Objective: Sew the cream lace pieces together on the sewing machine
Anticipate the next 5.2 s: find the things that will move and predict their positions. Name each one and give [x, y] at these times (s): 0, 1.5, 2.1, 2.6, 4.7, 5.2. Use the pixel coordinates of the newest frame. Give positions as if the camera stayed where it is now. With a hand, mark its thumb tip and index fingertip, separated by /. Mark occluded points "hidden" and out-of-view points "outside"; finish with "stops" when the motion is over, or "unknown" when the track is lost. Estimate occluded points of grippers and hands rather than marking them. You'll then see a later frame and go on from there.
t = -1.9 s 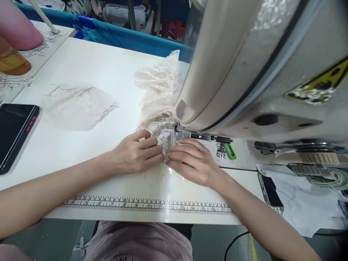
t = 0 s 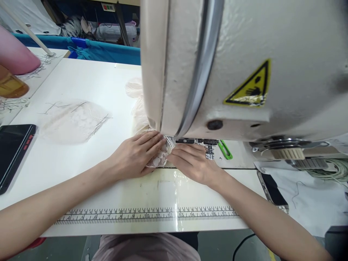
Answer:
bunched cream lace fabric: [142, 120] [143, 113] [143, 111] [144, 107] [140, 99] [142, 95]
left hand: [159, 161]/[165, 143] [156, 153]/[163, 146] [158, 156]/[168, 145] [160, 153]/[167, 144] [157, 134]/[158, 127] [118, 100]/[121, 99]
right hand: [175, 157]/[168, 160] [177, 151]/[168, 152] [177, 146]/[171, 146] [178, 144]/[176, 139] [184, 152]/[176, 144] unknown

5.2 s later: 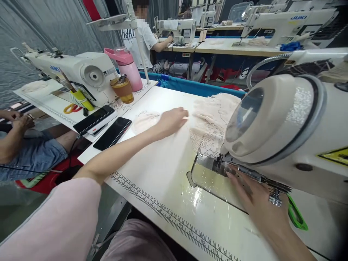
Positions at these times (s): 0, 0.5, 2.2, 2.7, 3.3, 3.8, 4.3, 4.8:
cream lace piece: [145, 121] [152, 122] hidden [179, 190] [190, 199] [193, 199] [194, 198] [192, 196]
left hand: [186, 120]/[187, 119] [159, 133]/[159, 136] unknown

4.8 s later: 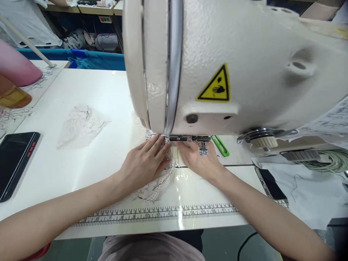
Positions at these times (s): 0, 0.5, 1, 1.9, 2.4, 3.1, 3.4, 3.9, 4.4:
cream lace piece: [158, 178] [156, 153] [157, 150] [155, 145] [156, 144] [156, 142] [152, 141] [148, 140] [147, 138]
left hand: [170, 159]/[170, 142] [155, 195]/[153, 195] [156, 175]/[153, 165] [158, 164]/[158, 168] [159, 169]/[165, 162] [158, 164]/[168, 156] [154, 162]/[160, 158] [153, 156]/[158, 152] [153, 155]/[160, 147]
right hand: [186, 145]/[174, 142] [182, 155]/[175, 165] [173, 163]/[173, 164] unknown

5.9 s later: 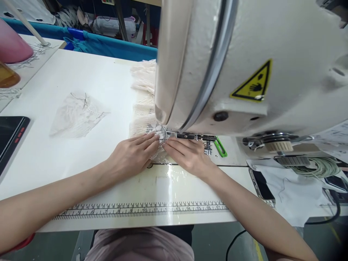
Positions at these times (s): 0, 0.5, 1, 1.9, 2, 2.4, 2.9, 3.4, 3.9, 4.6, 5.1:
cream lace piece: [150, 130] [148, 129] [147, 129] [148, 128] [147, 127] [148, 127] [148, 124] stops
left hand: [152, 150]/[161, 143] [154, 153]/[163, 141] [156, 154]/[166, 144] [160, 155]/[169, 142] [160, 155]/[169, 141] [158, 153]/[167, 143] [156, 150]/[163, 139] [158, 150]/[162, 138] [159, 151]/[163, 139] [162, 152]/[165, 141] [163, 152]/[166, 140]
right hand: [174, 149]/[163, 147] [173, 148]/[166, 150] [173, 149]/[167, 152] [177, 147]/[172, 147] [177, 147]/[172, 145] [178, 146]/[169, 145] [169, 149]/[166, 150] [172, 147]/[166, 148] [177, 147]/[167, 148] [179, 144]/[171, 141] [184, 141]/[173, 138]

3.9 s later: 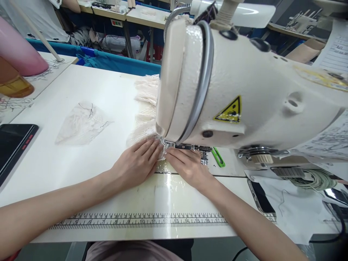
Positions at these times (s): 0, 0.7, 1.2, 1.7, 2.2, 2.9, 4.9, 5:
cream lace piece: [145, 133] [148, 136] [148, 133] [150, 133] [149, 133] [145, 132] [149, 125] [149, 125]
cream lace piece: [83, 124] [83, 124] [83, 124] [83, 124] [83, 124] [83, 124] [83, 124] [72, 118]
left hand: [158, 160]/[163, 148] [162, 161]/[164, 150] [162, 160]/[165, 149] [163, 161]/[166, 149] [164, 163]/[168, 150] [164, 161]/[163, 149] [132, 110]/[136, 102] [105, 116]/[105, 109]
right hand: [175, 156]/[166, 157] [177, 153]/[170, 150] [182, 150]/[172, 148] [177, 151]/[174, 150] [175, 151]/[170, 148] [168, 163]/[166, 152] [182, 153]/[178, 140] [181, 153]/[179, 140]

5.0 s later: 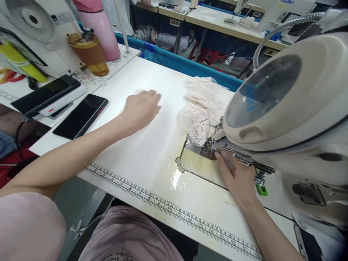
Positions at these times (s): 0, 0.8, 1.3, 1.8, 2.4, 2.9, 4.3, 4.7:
cream lace piece: [130, 100] [197, 175] [187, 182] [186, 181] [186, 182] [185, 176] [183, 169] [187, 160]
left hand: [160, 105]/[160, 100] [190, 174]/[190, 178] [193, 181]/[194, 179] [197, 176]/[195, 176] [202, 175]/[208, 162] [198, 169]/[208, 156] [195, 163]/[206, 152] [197, 169]/[206, 161]

